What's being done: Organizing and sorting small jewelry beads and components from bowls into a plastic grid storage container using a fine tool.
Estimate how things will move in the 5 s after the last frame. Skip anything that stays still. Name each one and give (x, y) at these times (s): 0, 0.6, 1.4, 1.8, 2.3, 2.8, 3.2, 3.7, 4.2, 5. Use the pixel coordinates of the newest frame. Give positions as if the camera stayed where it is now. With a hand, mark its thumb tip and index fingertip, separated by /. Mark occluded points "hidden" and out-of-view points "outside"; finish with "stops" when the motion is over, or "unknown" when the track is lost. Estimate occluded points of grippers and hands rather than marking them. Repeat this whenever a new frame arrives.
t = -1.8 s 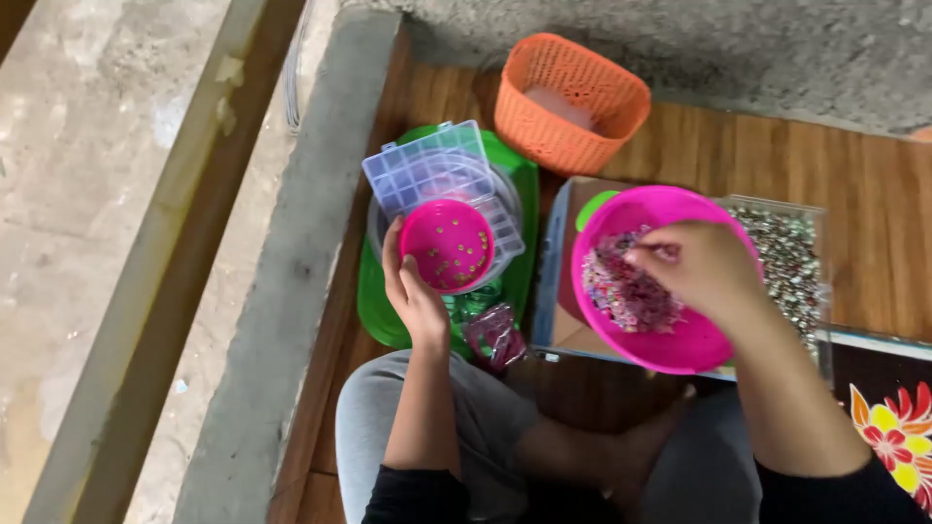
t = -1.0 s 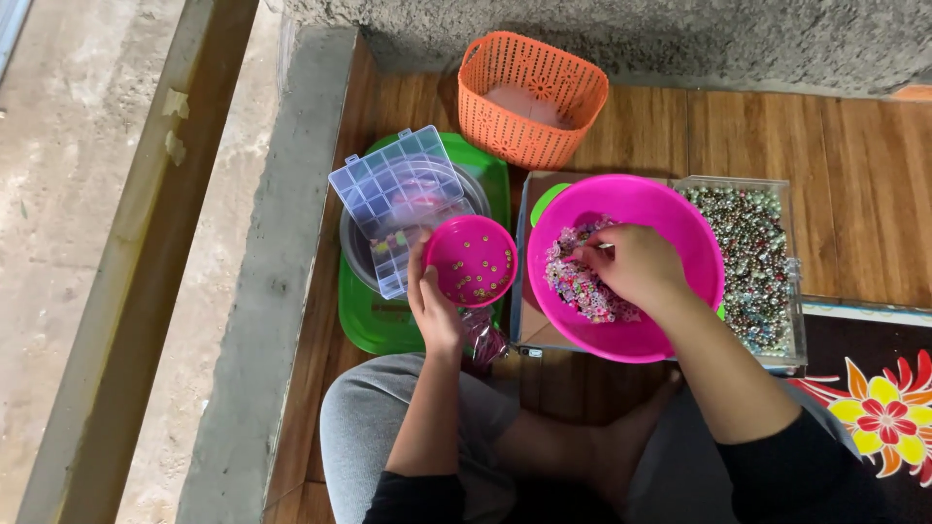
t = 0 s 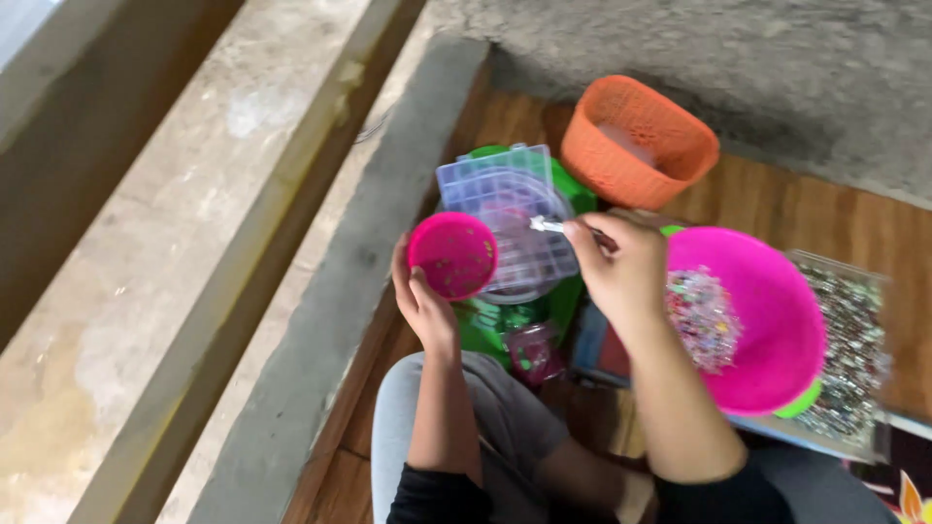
small pink bowl: (451, 256) (426, 224) (447, 236) (579, 289) (600, 304) (596, 303) (609, 302) stops
metal tweezers: (568, 229) (494, 232) (654, 222) (689, 305) (658, 304) (674, 305) (696, 287) (676, 305) (676, 300) (665, 304)
left hand: (415, 268)/(406, 235) (389, 234)/(384, 214) (413, 246)/(403, 220) (538, 282)/(534, 247) (547, 288)/(554, 256) (545, 289)/(552, 258) (570, 292)/(568, 261) (564, 292)/(572, 258) stops
right hand: (569, 228)/(577, 220) (489, 232)/(498, 234) (667, 235)/(667, 219) (692, 317)/(693, 308) (659, 310)/(655, 304) (673, 312)/(670, 303) (707, 301)/(706, 286) (677, 309)/(674, 303) (680, 306)/(681, 299) (672, 313)/(672, 309)

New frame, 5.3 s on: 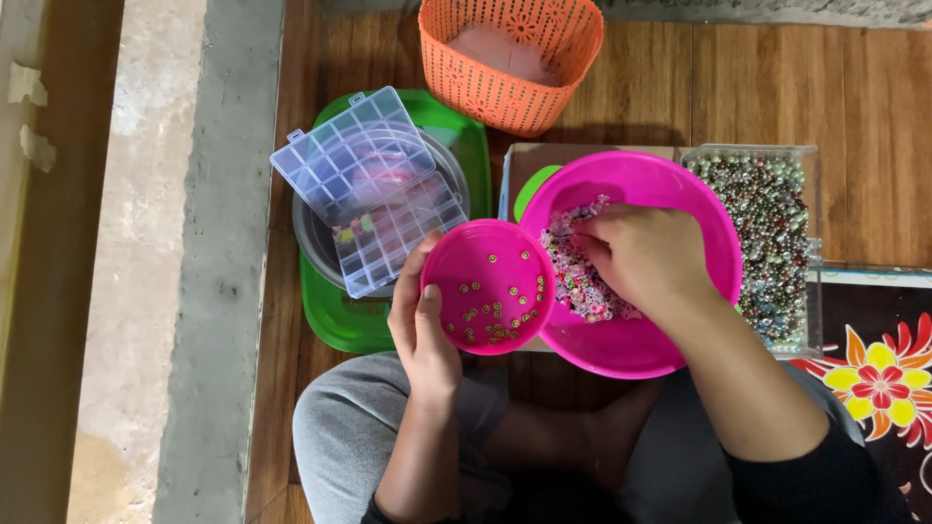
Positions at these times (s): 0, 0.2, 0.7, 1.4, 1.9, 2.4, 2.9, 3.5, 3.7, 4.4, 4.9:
metal tweezers: (582, 236) (581, 236) (581, 240) (577, 243) (581, 263) (586, 243) (584, 243) (592, 222) (592, 239) stops
left hand: (428, 284)/(432, 238) (430, 285)/(435, 239) (432, 285)/(436, 239) (432, 287)/(437, 242) (447, 288)/(449, 243) (441, 287)/(446, 242) (443, 286)/(449, 241) (443, 283)/(449, 239) stops
right hand: (588, 244)/(588, 239) (584, 248)/(585, 240) (586, 249)/(588, 244) (585, 254)/(586, 250) (587, 275)/(583, 249) (588, 249)/(592, 241) (591, 251)/(596, 244) (606, 229)/(599, 218) (591, 248)/(595, 241) stops

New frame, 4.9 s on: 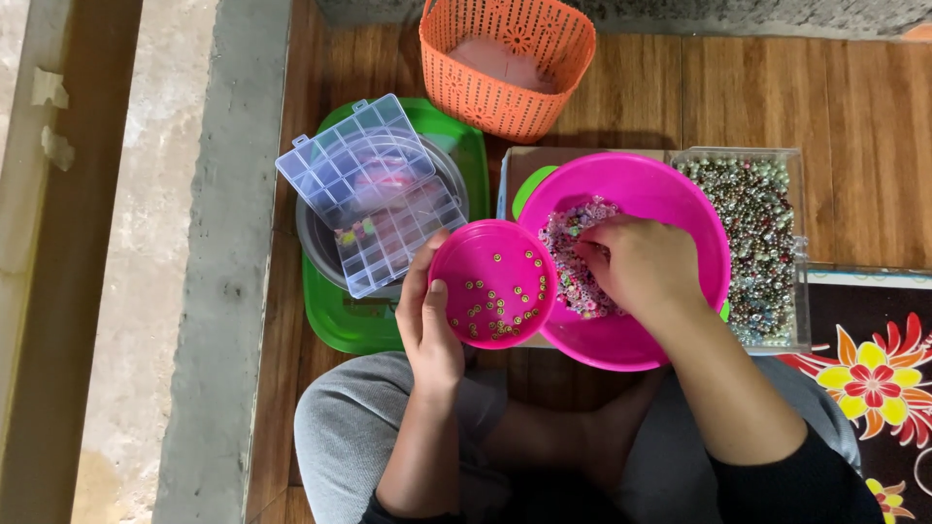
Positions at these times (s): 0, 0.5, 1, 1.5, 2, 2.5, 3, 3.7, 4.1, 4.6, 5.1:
metal tweezers: (585, 245) (602, 234) (621, 218) (617, 236) (584, 237) (585, 239) (601, 231) (664, 244) (655, 245) (617, 243) (580, 287)
left hand: (437, 279)/(443, 236) (446, 286)/(452, 242) (441, 285)/(447, 242) (435, 286)/(442, 243) (434, 288)/(440, 245) (437, 288)/(443, 245) (437, 286)/(443, 244) (441, 297)/(446, 253) (441, 296)/(444, 253) (433, 301)/(438, 255) (431, 303)/(433, 258)
right hand: (587, 251)/(590, 244) (615, 242)/(616, 222) (633, 229)/(629, 228) (626, 248)/(626, 240) (580, 244)/(593, 242) (581, 247)/(588, 243) (610, 235)/(604, 228) (688, 246)/(701, 266) (680, 246)/(676, 239) (634, 250)/(633, 234) (598, 296)/(602, 294)

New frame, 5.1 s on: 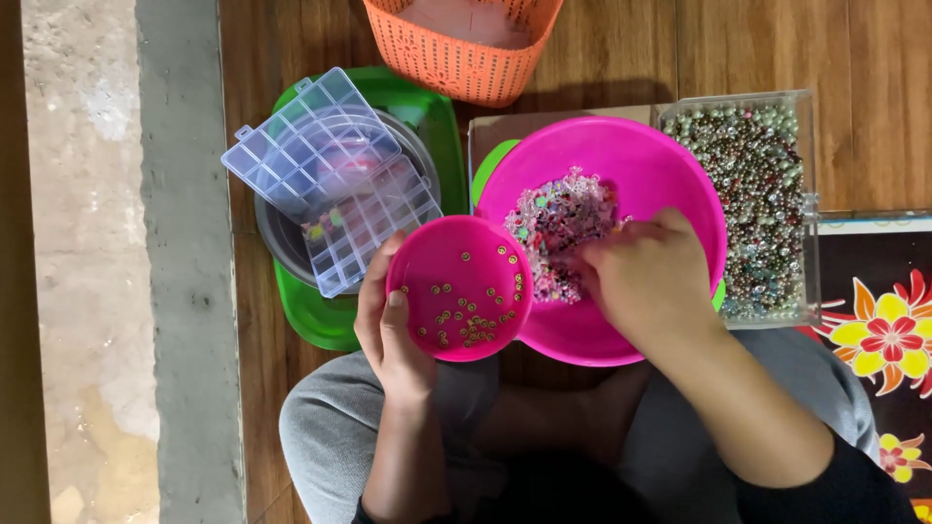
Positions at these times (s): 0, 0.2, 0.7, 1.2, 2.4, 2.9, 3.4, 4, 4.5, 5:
small pink bowl: (459, 288) (460, 289) (464, 291) (466, 292) (471, 292) (471, 294) (469, 294) (475, 297) stops
metal tweezers: (571, 258) (610, 222) (592, 299) (580, 301) (668, 259) (658, 209) (624, 209) (630, 216) (634, 199) (628, 204)
left hand: (400, 298)/(399, 245) (399, 298)/(398, 246) (404, 300)/(402, 247) (408, 301)/(405, 248) (411, 302)/(409, 249) (413, 302)/(410, 247) (412, 303)/(410, 247) (416, 304)/(417, 250) stops
right hand: (591, 268)/(595, 264) (631, 231)/(636, 226) (618, 305)/(626, 311) (602, 311)/(603, 310) (692, 257)/(696, 276) (678, 204)/(682, 201) (635, 213)/(638, 205) (641, 205)/(644, 207) (650, 213)/(666, 214) (645, 202)/(658, 204)

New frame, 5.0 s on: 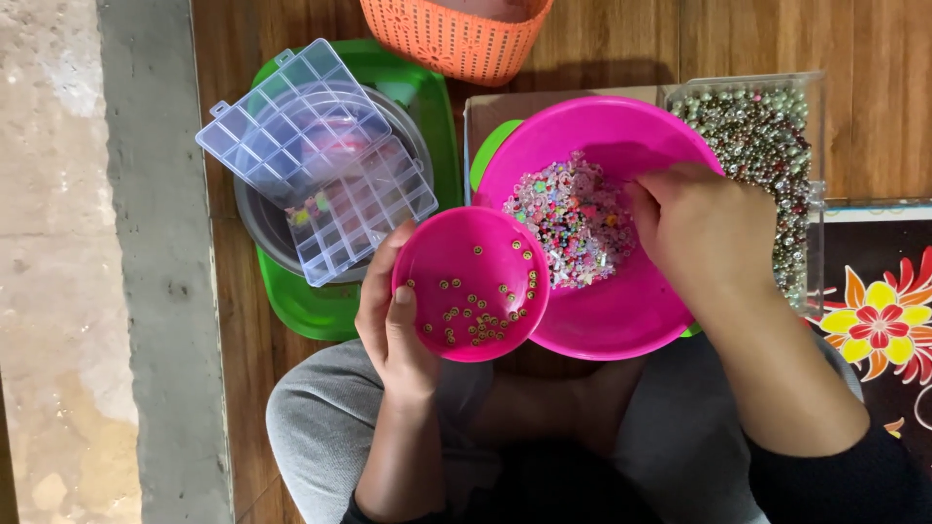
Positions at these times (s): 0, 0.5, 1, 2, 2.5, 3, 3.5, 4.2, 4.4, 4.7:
small pink bowl: (470, 284) (470, 285) (474, 285) (473, 286) (491, 288) (473, 282) (458, 287) (466, 277) (469, 280) (472, 282)
metal tweezers: (626, 186) (630, 188) (618, 188) (615, 197) (572, 256) hidden hidden (639, 213) (646, 181) (615, 176)
left hand: (407, 292)/(405, 237) (408, 292)/(405, 236) (411, 292)/(411, 237) (402, 286)/(406, 232) (429, 295)/(430, 236) (414, 285)/(418, 234) (393, 292)/(393, 236) (400, 286)/(398, 227) (405, 287)/(403, 229) (406, 290)/(408, 233)
right hand: (645, 184)/(657, 186) (651, 182)/(656, 184) (640, 183)/(647, 186) (629, 199)/(638, 194) (611, 265)/(608, 245) unknown

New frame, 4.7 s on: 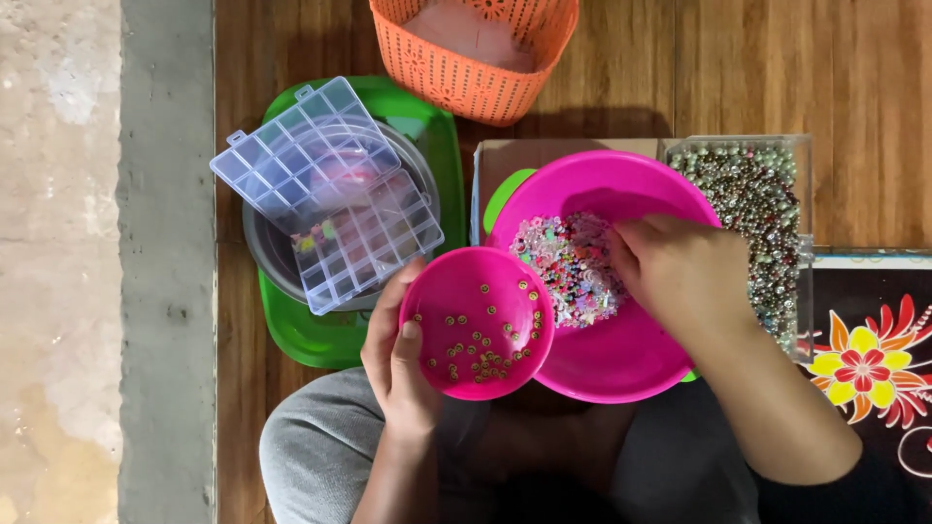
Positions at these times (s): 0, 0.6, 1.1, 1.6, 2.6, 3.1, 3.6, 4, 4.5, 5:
small pink bowl: (476, 323) (482, 326) (523, 339) (464, 320) (472, 322) (476, 320) (482, 329) (482, 330) (487, 331) (491, 330)
metal tweezers: (609, 230) (614, 233) (595, 329) (627, 258) (581, 257) (583, 245) (573, 257) (579, 254) (578, 256) (591, 270)
left hand: (414, 329)/(417, 274) (422, 329)/(425, 276) (461, 335)/(466, 279) (403, 326)/(405, 273) (412, 332)/(411, 275) (417, 328)/(419, 272) (417, 326)/(426, 276) (416, 326)/(426, 274) (421, 325)/(431, 275) (430, 329)/(435, 275)
right hand: (623, 226)/(637, 234) (633, 232)/(635, 230) (651, 339)/(646, 321) (643, 265)/(659, 270) (604, 262)/(597, 246) (593, 254)/(593, 232) (576, 267)/(586, 254) (583, 265)/(591, 250) (582, 268)/(590, 256) (615, 280)/(608, 264)

